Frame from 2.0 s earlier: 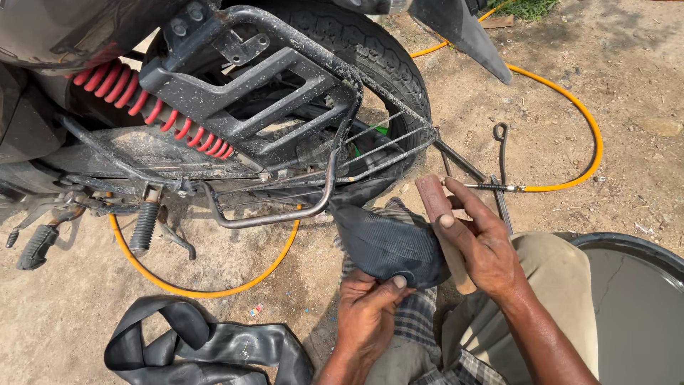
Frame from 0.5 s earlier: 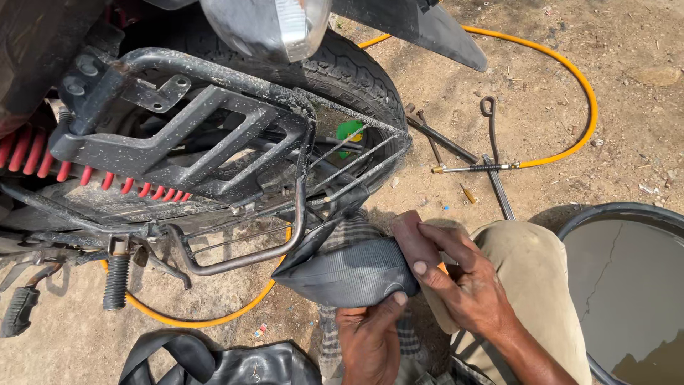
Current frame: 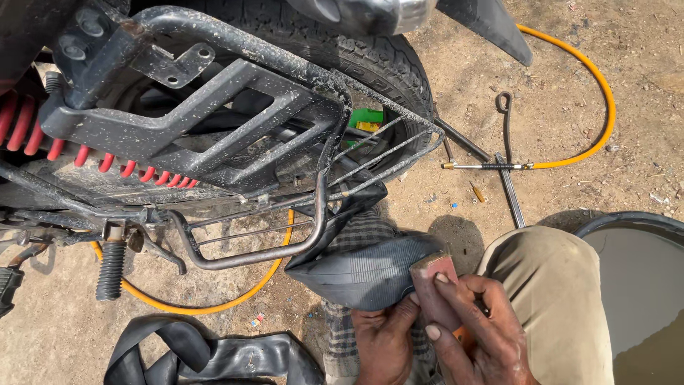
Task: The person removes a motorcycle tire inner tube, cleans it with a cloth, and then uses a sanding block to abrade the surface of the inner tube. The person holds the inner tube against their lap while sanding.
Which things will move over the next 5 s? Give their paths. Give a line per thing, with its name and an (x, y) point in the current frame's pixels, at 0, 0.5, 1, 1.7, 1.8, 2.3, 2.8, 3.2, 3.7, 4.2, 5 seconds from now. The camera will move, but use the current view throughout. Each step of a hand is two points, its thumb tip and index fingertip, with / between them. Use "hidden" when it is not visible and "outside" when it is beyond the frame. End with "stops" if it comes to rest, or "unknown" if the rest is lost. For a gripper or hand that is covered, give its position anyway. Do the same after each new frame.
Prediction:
wooden sanding block: (444, 308) (446, 305) (444, 323) (455, 257) (454, 313) (447, 316) (438, 289) (445, 305) (436, 264) (453, 303) (454, 323)
left hand: (418, 296)/(412, 279) (417, 298)/(413, 284) (418, 298)/(421, 290) (419, 298)/(419, 292) (421, 296)/(423, 299) (419, 300)/(421, 288) (418, 301)/(421, 290) (422, 299)/(427, 296) (420, 306)/(423, 300) (421, 318)/(413, 311) (416, 304)/(419, 307)
right hand: (438, 309)/(447, 267) (433, 302)/(443, 257) (435, 298)/(446, 255) (443, 263)/(454, 224) (443, 284)/(454, 243) (434, 297)/(442, 257) (431, 287)/(434, 249) (432, 289)/(426, 268) (430, 272)/(432, 233) (446, 301)/(451, 259) (447, 321)/(459, 277)

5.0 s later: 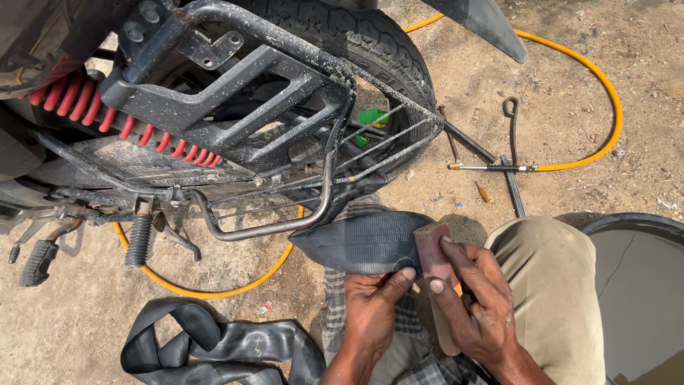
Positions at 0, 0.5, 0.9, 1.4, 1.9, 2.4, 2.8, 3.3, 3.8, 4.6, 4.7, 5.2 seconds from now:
wooden sanding block: (441, 284) (454, 256) (454, 257) (432, 306) (430, 274) (424, 237) (425, 234) (447, 247) (440, 298) (444, 272) (431, 300) (425, 266)
left hand: (410, 273)/(412, 275) (409, 269)/(414, 268) (408, 271)/(413, 269) (406, 272)/(411, 264) (408, 274)/(412, 265) (407, 276)/(411, 265) (406, 279)/(410, 268) (404, 271)/(406, 261) (407, 270)/(410, 260) (402, 273)/(405, 269) (402, 273)/(405, 271) (403, 271)/(410, 273)
right hand: (435, 283)/(447, 244) (438, 253)/(450, 215) (441, 251)/(450, 215) (430, 271)/(437, 235) (426, 265)/(432, 231) (426, 245)/(433, 212) (424, 243)/(431, 211) (436, 251)/(449, 213) (431, 276)/(436, 243) (430, 257)/(440, 222) (422, 270)/(425, 236) (413, 260)/(419, 226)

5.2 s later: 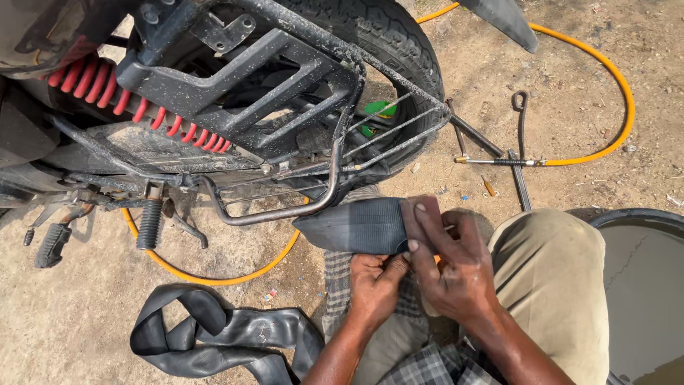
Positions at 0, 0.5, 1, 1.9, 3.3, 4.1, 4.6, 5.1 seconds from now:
black ribbed inner tube: (358, 226) (364, 232) (370, 231) (363, 234) (374, 229) (374, 232) (366, 236) (363, 237)
wooden sanding block: (429, 251) (431, 211) (456, 217) (446, 264) (435, 278) (458, 237) (436, 260) (432, 229)
left hand: (407, 258)/(414, 259) (411, 260)/(419, 271) (413, 258)/(420, 269) (380, 248)/(391, 252) (402, 239)/(408, 232) (400, 242)/(406, 230) stops
right hand: (417, 246)/(424, 211) (427, 219)/(437, 186) (438, 222)/(450, 189) (441, 255)/(448, 220) (430, 258)/(432, 227) (445, 234)/(461, 199) (423, 257)/(433, 218) (426, 238)/(436, 206)

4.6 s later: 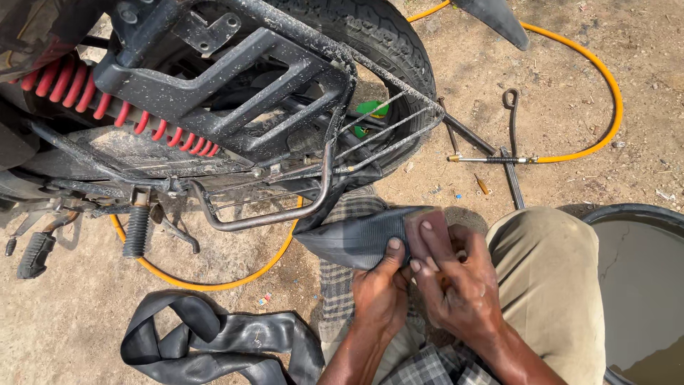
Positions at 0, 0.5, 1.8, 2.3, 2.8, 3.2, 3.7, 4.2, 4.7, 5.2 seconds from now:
black ribbed inner tube: (361, 237) (358, 238) (363, 239) (366, 241) (368, 242) (366, 250) (384, 269) (391, 235) (391, 238) (401, 236)
wooden sanding block: (433, 261) (428, 229) (430, 234) (432, 220) (442, 211) (449, 255) (459, 253) (479, 273) (459, 217) (502, 228)
left hand: (393, 239)/(396, 227) (393, 240)/(398, 229) (400, 241)/(403, 230) (399, 241)/(402, 237) (396, 242)/(406, 237) (372, 247)/(385, 244) (414, 298)/(414, 269) (429, 279)/(422, 267) (436, 275)/(438, 265) (441, 274)/(439, 256)
right hand: (419, 258)/(429, 219) (422, 239)/(431, 206) (421, 235)/(428, 209) (425, 226)/(437, 194) (437, 217)/(453, 185) (456, 243)/(462, 202) (461, 234)/(463, 195) (470, 269)/(488, 224) (453, 243)/(469, 204) (477, 244)/(493, 207)

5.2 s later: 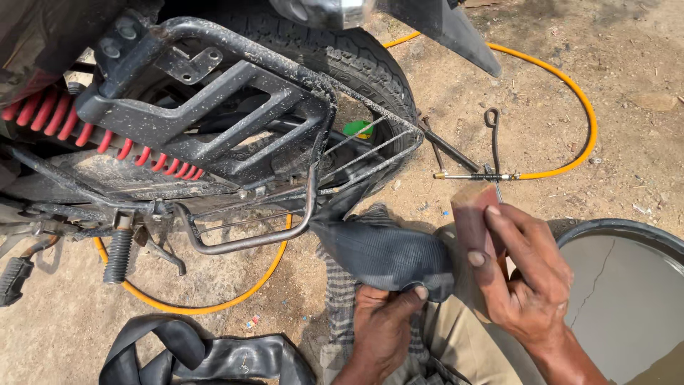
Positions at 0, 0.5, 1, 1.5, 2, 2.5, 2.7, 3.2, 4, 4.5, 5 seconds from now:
black ribbed inner tube: (385, 256) (391, 252) (387, 252) (375, 250) (385, 254) (387, 250) (381, 254) (384, 249) (376, 244) (391, 254) (392, 251)
wooden sanding block: (480, 248) (486, 291) (462, 292) (436, 250) (452, 229) (475, 233) (462, 285) (471, 281) (451, 276) (471, 234) (488, 252)
left hand: (425, 293)/(422, 275) (432, 290)/(429, 271) (430, 292)/(428, 279) (427, 287)/(431, 276) (432, 287)/(435, 281) (423, 287)/(421, 274) (402, 275)/(407, 267) (398, 249)/(419, 247) (414, 255)/(412, 242) (417, 264)/(418, 247) (416, 259)/(418, 248)
right hand: (457, 263)/(471, 228) (469, 272)/(480, 236) (450, 278)/(455, 242) (439, 265)/(445, 230) (447, 247)/(460, 215) (457, 241)/(471, 207) (461, 260)/(471, 228) (470, 269)/(480, 234) (440, 272)/(448, 237) (465, 243)/(480, 211) (467, 255)/(490, 221)

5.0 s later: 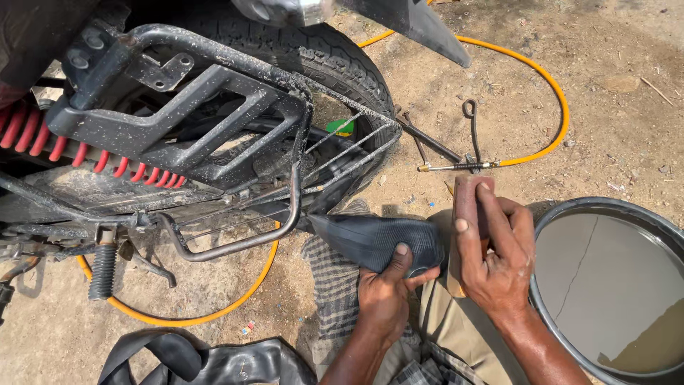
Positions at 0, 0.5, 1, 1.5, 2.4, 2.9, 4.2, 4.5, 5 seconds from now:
wooden sanding block: (471, 233) (447, 294) (443, 286) (443, 252) (442, 226) (463, 221) (468, 213) (486, 271) (470, 280)
left hand: (404, 246)/(406, 236) (403, 243)/(406, 236) (404, 243)/(407, 234) (403, 242)/(408, 234) (405, 245)/(409, 236) (405, 246)/(409, 238) (395, 242)/(398, 234) (379, 241)/(400, 239) (427, 274)/(422, 254)
right hand: (452, 237)/(471, 203) (440, 269)/(452, 234) (436, 272)/(447, 235) (438, 252)/(441, 226) (430, 234)/(448, 199) (441, 232)/(460, 199) (459, 208)/(478, 175) (489, 239)/(468, 219) (478, 254)/(463, 234)

